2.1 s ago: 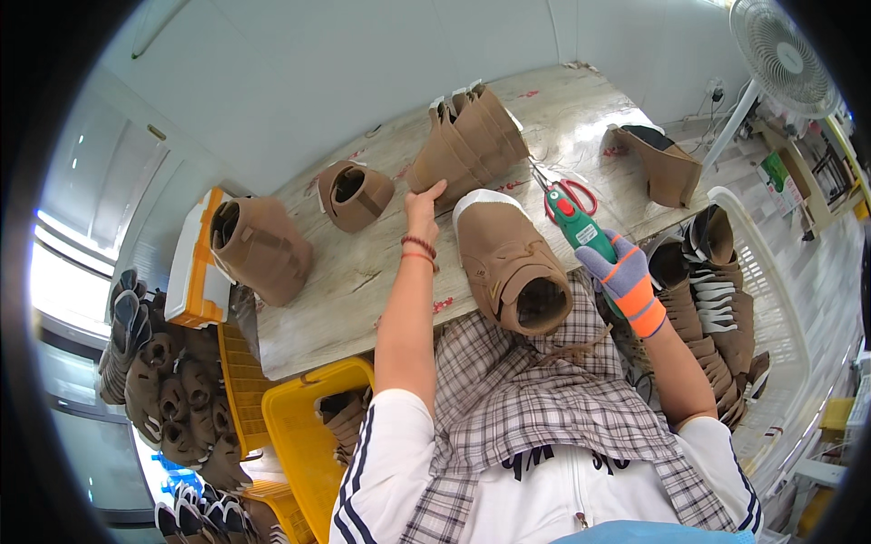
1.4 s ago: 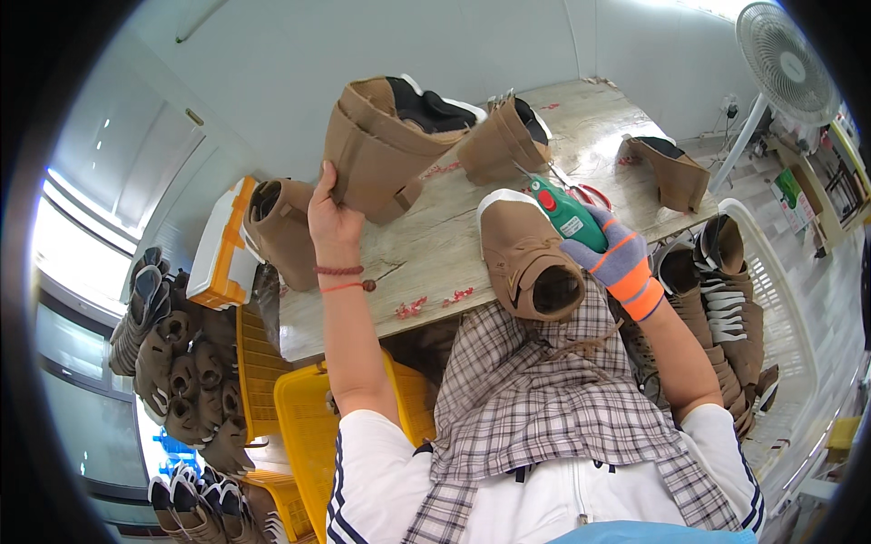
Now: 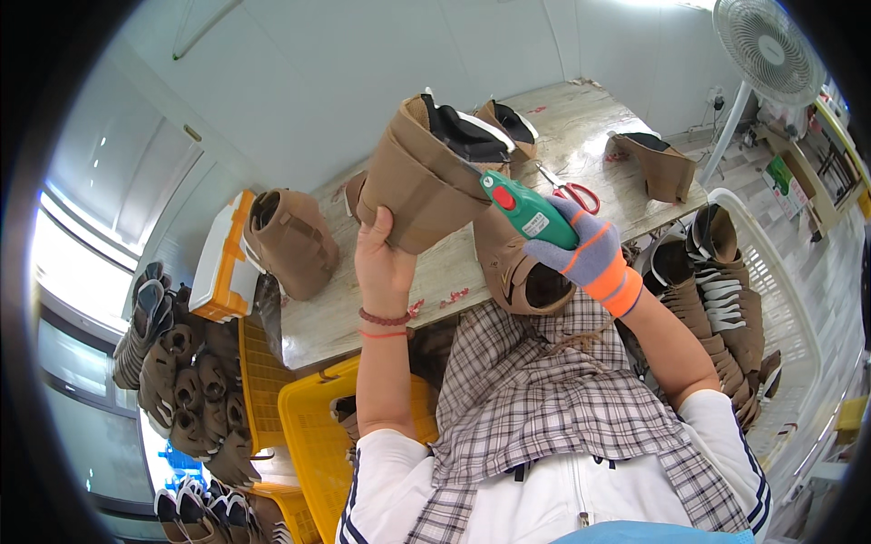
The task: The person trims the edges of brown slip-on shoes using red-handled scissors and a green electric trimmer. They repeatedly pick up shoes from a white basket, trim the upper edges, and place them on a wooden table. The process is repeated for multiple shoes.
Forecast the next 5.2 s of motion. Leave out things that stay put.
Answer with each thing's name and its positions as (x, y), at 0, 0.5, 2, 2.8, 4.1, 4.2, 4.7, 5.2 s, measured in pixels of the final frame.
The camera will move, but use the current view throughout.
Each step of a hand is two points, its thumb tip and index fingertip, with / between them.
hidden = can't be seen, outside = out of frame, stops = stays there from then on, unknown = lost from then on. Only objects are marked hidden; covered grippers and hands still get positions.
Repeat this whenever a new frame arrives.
green electric trimmer: (531, 214) (531, 194) (569, 177) (563, 215) (529, 187) (527, 185) (532, 172) (565, 148)
nested brown shoe uppers: (423, 174) (425, 164) (390, 128) (446, 104) stops
brown shoe upper: (476, 138) (476, 138) (476, 138) (407, 170) (434, 153) (432, 153) (441, 137) (440, 131)
left hand: (379, 209)/(384, 181) (432, 235)/(427, 218) (401, 170)/(391, 171) (339, 171)/(355, 158) (402, 177)/(400, 151) (408, 180)/(401, 152) (459, 202)/(457, 192) (447, 208)/(441, 189)
right hand: (527, 249)/(541, 200) (526, 226)/(542, 194) (563, 189)/(570, 191) (563, 245)/(580, 196) (524, 221)/(538, 178) (523, 216)/(537, 177) (527, 201)/(541, 176) (559, 166)/(566, 162)

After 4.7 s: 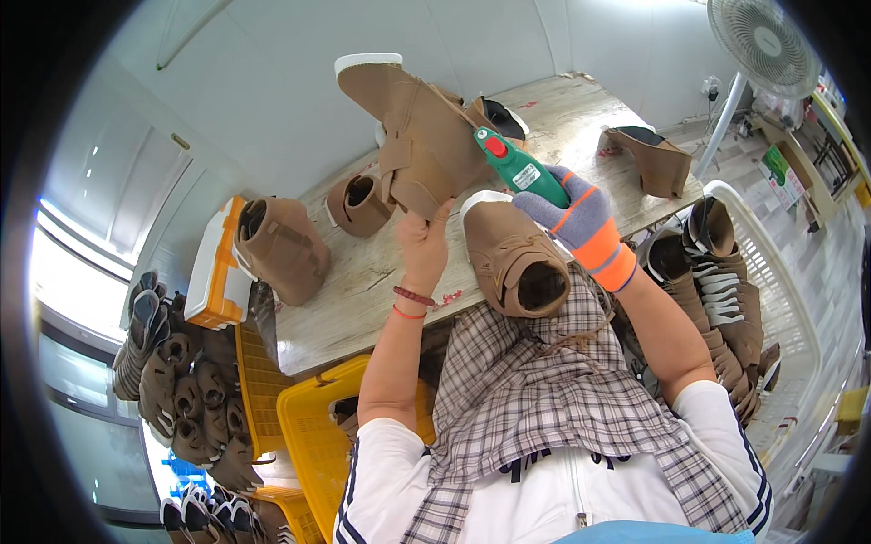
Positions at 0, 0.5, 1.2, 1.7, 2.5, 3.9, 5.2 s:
green electric trimmer: (523, 171) (557, 145) (594, 201) (547, 203) (542, 228) (515, 165) (586, 203)
brown shoe upper: (423, 140) (425, 133) (383, 135) stops
brown shoe upper: (489, 132) (489, 132) (480, 140) (355, 151) (413, 192) (417, 152) (336, 182)
brown shoe upper: hidden hidden (490, 125) (490, 125) (490, 125) (490, 125) (473, 131)
left hand: (448, 204)/(446, 194) (437, 209)/(430, 191) (467, 165)/(454, 156) (315, 164)/(326, 149) (365, 180)/(383, 167) (455, 226)/(452, 214) (469, 137)/(457, 124)
right hand: (518, 203)/(532, 175) (550, 165)/(558, 160) (589, 215)/(595, 209) (544, 236)/(563, 190) (542, 257)/(557, 203) (510, 193)/(522, 178) (580, 220)/(590, 211)

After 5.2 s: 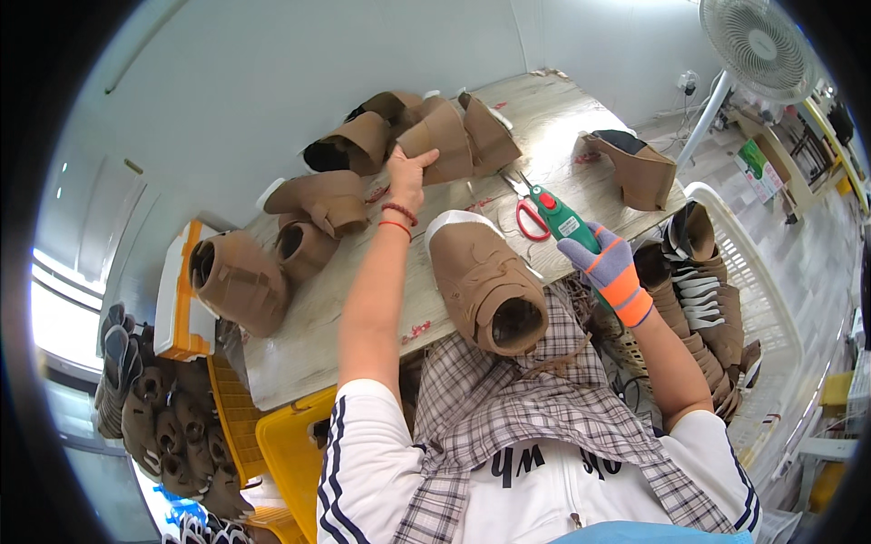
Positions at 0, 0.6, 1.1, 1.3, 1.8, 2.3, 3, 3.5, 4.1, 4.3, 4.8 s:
green electric trimmer: (566, 224) (533, 242) (536, 250) (526, 255) (485, 225) (467, 197) (478, 157) (588, 207) (572, 222) (545, 244) (536, 261)
brown shoe upper: (438, 144) (359, 202) (398, 205) (395, 207) (365, 202) (354, 182) (382, 176) (321, 153) stops
brown shoe upper: (490, 135) (490, 135) (490, 135) (490, 135) (490, 135) (490, 135) (490, 135) (490, 135) (418, 156) (389, 191) (397, 215)
left hand: (434, 149)/(421, 135) (294, 199)/(306, 184) (329, 201)/(349, 187) (334, 200)/(353, 186) (336, 221)/(334, 186) (384, 234)/(379, 215) (389, 247)/(377, 228) (433, 155)/(429, 164) (359, 142)/(370, 135) (328, 177)/(340, 165) (341, 198)/(347, 191)
right hand: (560, 246)/(569, 232) (532, 276)/(551, 216) (537, 287)/(557, 229) (526, 293)/(545, 229) (484, 268)/(498, 209) (461, 238)/(482, 198) (473, 190)/(487, 172) (584, 223)/(589, 218) (563, 252)/(586, 213) (542, 277)/(564, 226) (534, 296)/(556, 241)

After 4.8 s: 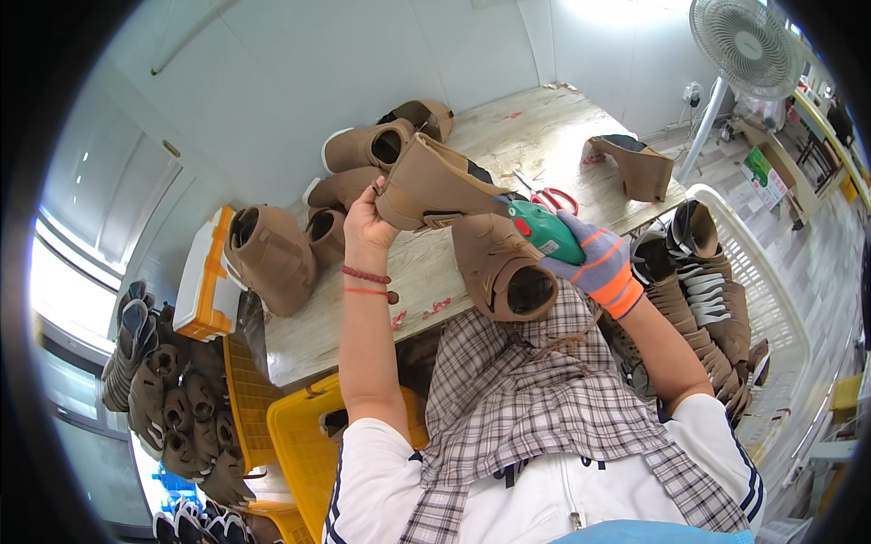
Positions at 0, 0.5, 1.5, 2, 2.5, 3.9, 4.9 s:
green electric trimmer: (546, 234) (529, 206) (527, 166) (571, 162) (562, 185) (555, 201) (555, 201)
brown shoe upper: (429, 185) (434, 167) (447, 145) (444, 141) (467, 165) (445, 158) (445, 158)
brown laced shoe upper: (502, 267) (502, 267) (502, 267) (502, 267) (502, 267) (419, 257) (434, 244)
brown shoe upper: hidden hidden hidden hidden hidden (774, 318) (750, 365)
left hand: (376, 181)/(383, 174) (390, 177)/(401, 155) (461, 222)/(460, 206) (430, 209)/(426, 191) (443, 191)/(444, 169) (428, 284)/(441, 263) (520, 260)/(538, 254)
right hand: (545, 264)/(562, 213) (523, 240)/(541, 195) (520, 189)/(529, 179) (557, 175)/(575, 175) (562, 205)/(572, 186) (635, 181)/(635, 172) (732, 372)/(736, 384)

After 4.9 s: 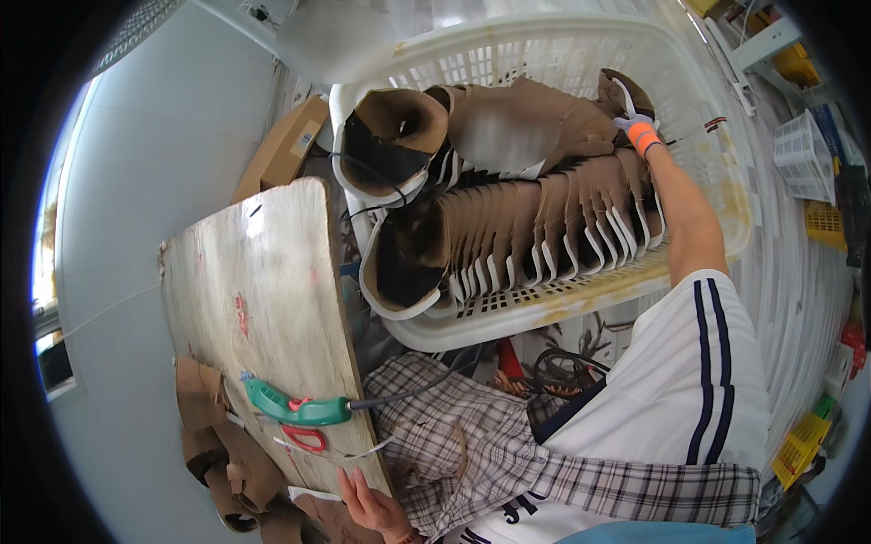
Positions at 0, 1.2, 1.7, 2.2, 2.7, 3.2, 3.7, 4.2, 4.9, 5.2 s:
green electric trimmer: (290, 407) (290, 407) (290, 407) (290, 407) (290, 407) (290, 407) (290, 407) (290, 407) (323, 502) outside
brown shoe upper: (625, 99) (390, 526) (384, 456) (400, 490) (403, 528) outside outside outside outside outside
brown shoe upper: (392, 139) (392, 139) (416, 149) (359, 79) (210, 237) (178, 290) (196, 376) stops
brown shoe upper: hidden hidden hidden (382, 73) (241, 197) (219, 362) (260, 365) (391, 345) stops
left hand: (357, 490)/(352, 470) (390, 502)/(384, 473) (421, 521)/(404, 497) (424, 527)/(424, 503) (424, 543)/(407, 516) outside/(388, 543) outside outside outside outside
right hand: (613, 118)/(629, 118) (405, 365)/(398, 364) (397, 106)/(398, 101) (377, 92)/(379, 76) (343, 117)/(308, 118) (291, 301)/(271, 316) (338, 265)/(305, 283) (305, 350)/(282, 300) (354, 486)/(340, 454) (409, 526)/(370, 533)

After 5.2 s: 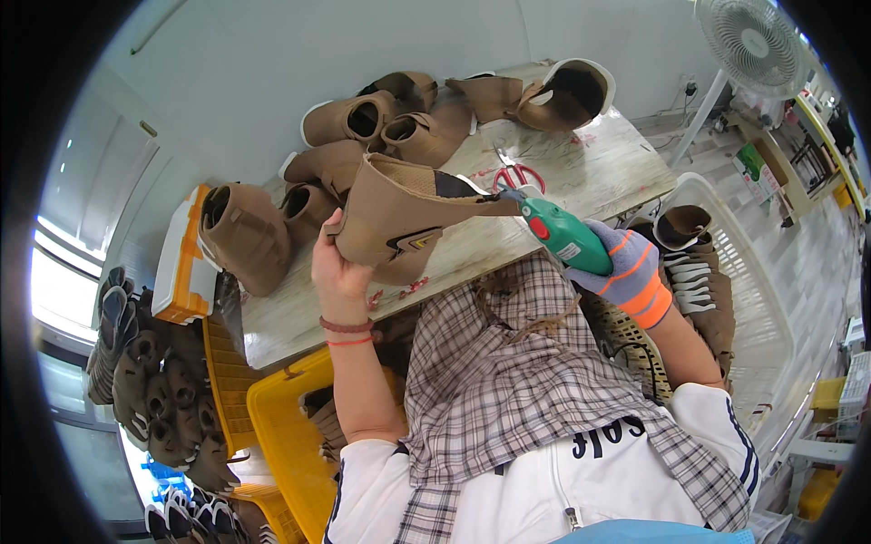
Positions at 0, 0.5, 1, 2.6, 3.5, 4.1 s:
green electric trimmer: (566, 237) (548, 262) (529, 260) (574, 190) (577, 236) (609, 242)
brown laced shoe upper: (407, 264) (407, 264) (407, 264) (407, 264) (383, 221) (347, 233)
brown shoe upper: (401, 211) (397, 221) (406, 207) (402, 133) (373, 106) (373, 106)
left hand: (332, 215)/(348, 200) (331, 220)/(348, 205) (351, 214)/(371, 192) (416, 216)/(404, 193) (360, 249)/(356, 236) (520, 101)/(517, 93)
right hand: (572, 271)/(590, 225) (559, 292)/(575, 242) (537, 297)/(553, 242) (564, 224)/(574, 207) (574, 263)/(586, 246) (600, 267)/(611, 258)

